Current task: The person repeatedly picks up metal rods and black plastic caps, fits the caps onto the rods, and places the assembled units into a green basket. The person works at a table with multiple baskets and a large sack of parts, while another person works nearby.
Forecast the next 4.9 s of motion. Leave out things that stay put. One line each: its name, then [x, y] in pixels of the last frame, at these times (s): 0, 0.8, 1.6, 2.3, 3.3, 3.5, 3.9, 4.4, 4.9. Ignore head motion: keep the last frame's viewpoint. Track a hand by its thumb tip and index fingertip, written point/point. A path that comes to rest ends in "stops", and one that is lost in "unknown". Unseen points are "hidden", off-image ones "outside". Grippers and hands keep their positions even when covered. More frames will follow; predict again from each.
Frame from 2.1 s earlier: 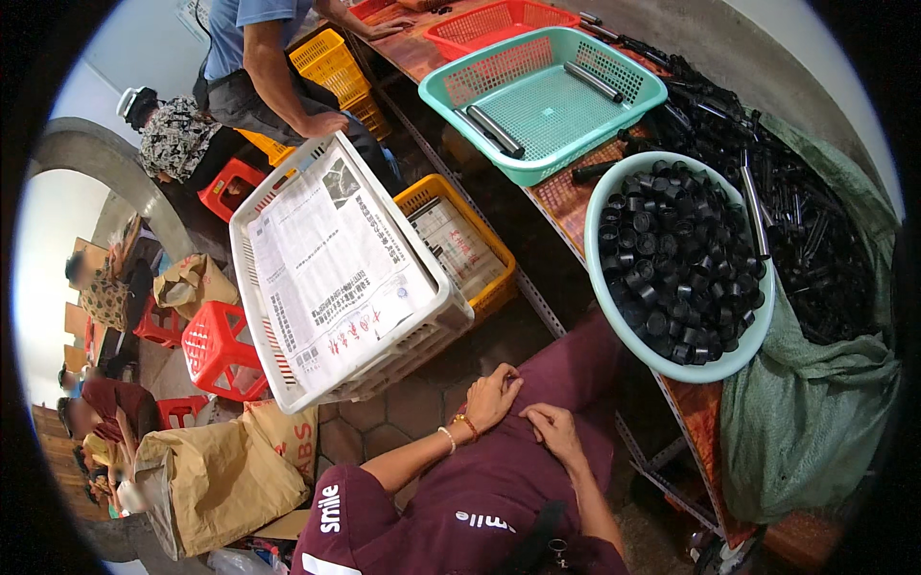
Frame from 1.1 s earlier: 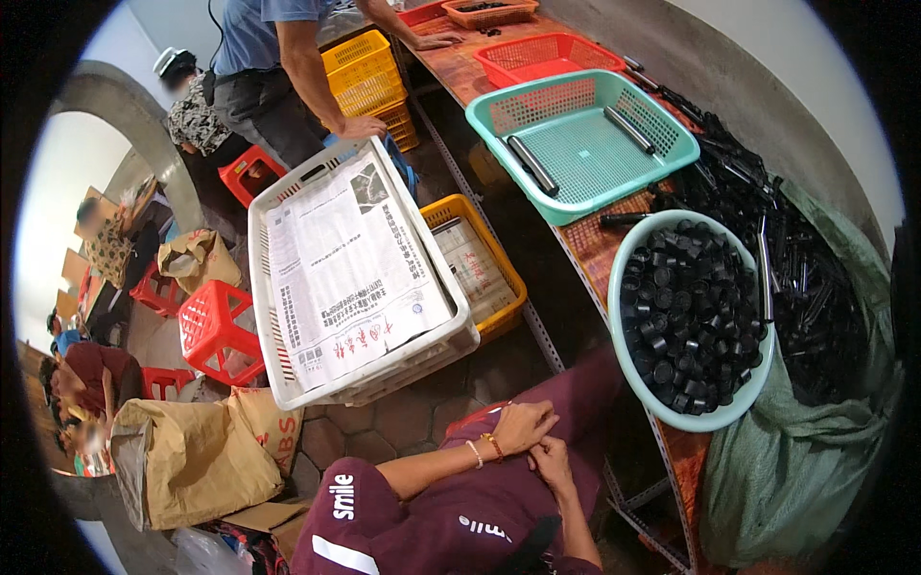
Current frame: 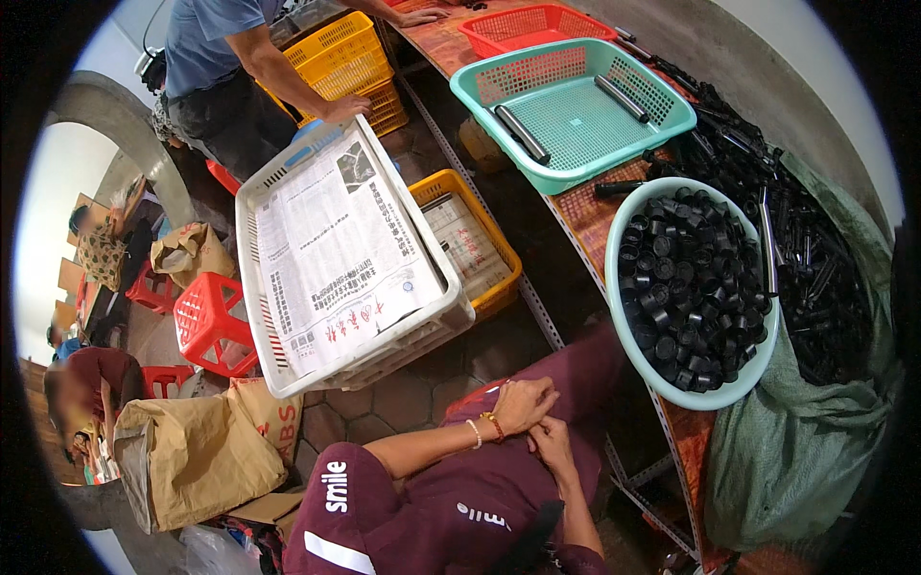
left hand: [557, 394]/[545, 393] [556, 393]/[545, 393] [555, 388]/[547, 382] [521, 370]/[521, 365] [524, 373]/[523, 374] stops

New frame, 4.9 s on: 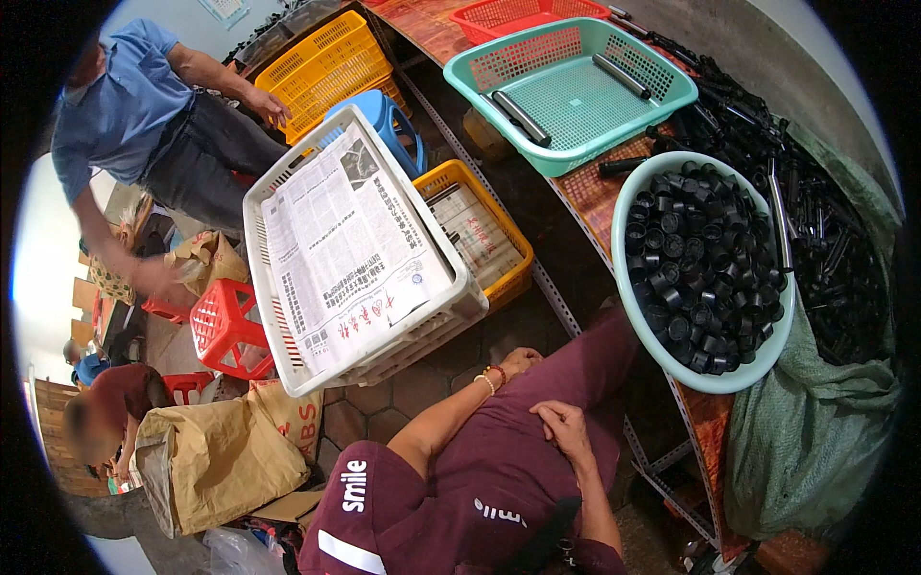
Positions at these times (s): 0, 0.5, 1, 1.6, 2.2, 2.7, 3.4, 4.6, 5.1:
left hand: [542, 360]/[541, 362] [541, 360]/[541, 362] [540, 359]/[540, 360] [493, 368]/[497, 372] [468, 344]/[469, 339] [472, 373]/[477, 374] [470, 344]/[477, 343] [442, 408]/[449, 409] [449, 401]/[456, 401]
right hand: [541, 411]/[534, 413] [541, 411]/[534, 413] [541, 409]/[533, 412] [541, 410]/[532, 412] [536, 415]/[528, 417] [561, 418]/[562, 420] [557, 413]/[554, 414] [542, 416]/[544, 416] [547, 416]/[549, 416]

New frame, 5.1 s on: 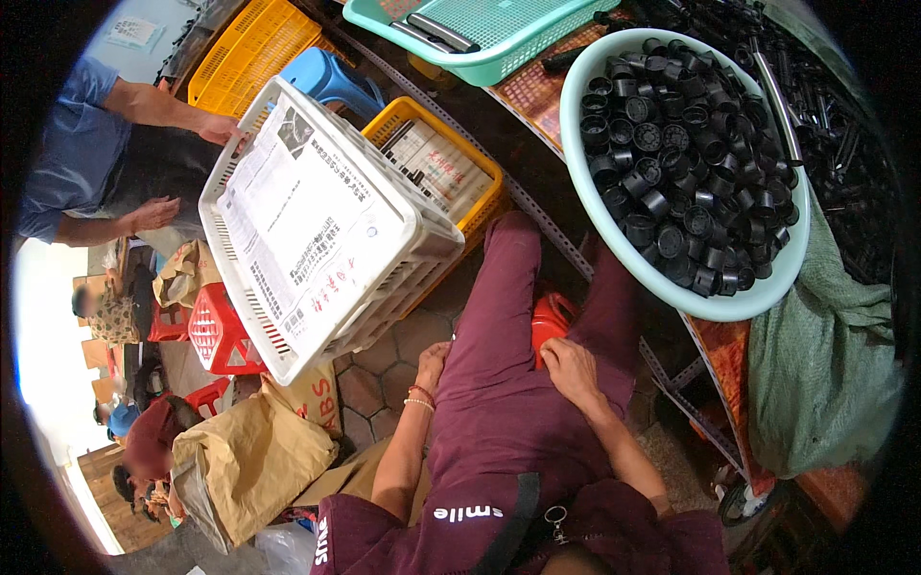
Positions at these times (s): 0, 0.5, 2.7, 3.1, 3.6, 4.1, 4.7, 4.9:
white plastic crate covered with newspaper: [319, 230] [319, 230] [319, 230] [319, 230] [319, 230] [314, 235] [347, 194] [354, 186]
left hand: [447, 346]/[455, 345] [449, 345]/[457, 345] [346, 354]/[323, 332] [449, 368]/[437, 355] [351, 369]/[363, 348] [334, 359]/[350, 351] [419, 495]/[428, 490] [504, 519]/[513, 512]
right hand: [546, 350]/[549, 349] [546, 350]/[549, 350] [528, 319]/[524, 304] [493, 349]/[492, 343] [457, 326]/[456, 311] [344, 344]/[324, 317] [409, 308]/[418, 282] [427, 290]/[440, 271]

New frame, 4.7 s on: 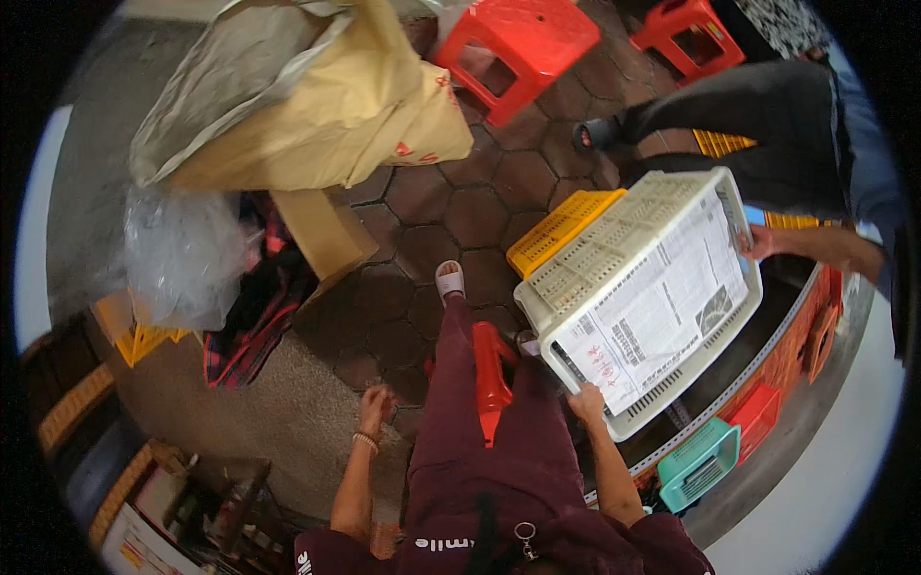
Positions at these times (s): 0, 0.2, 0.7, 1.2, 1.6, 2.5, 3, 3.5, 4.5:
white plastic crate covered with newspaper: [645, 295] [646, 293] [648, 276] [661, 260] [639, 281] [558, 367] [496, 451] [430, 480] [288, 435]
left hand: [386, 391]/[390, 390] [393, 455]/[397, 455] [423, 458]/[424, 453] [420, 485]/[424, 480] [427, 547]/[432, 545] outside [272, 567]/[276, 568] outside outside
right hand: [563, 390]/[576, 390] [568, 392]/[576, 393] [568, 368]/[574, 365] [580, 354]/[581, 349] [561, 405]/[557, 397] [460, 490]/[465, 483] [403, 519]/[410, 513] [367, 533]/[373, 527] [273, 503]/[282, 497]

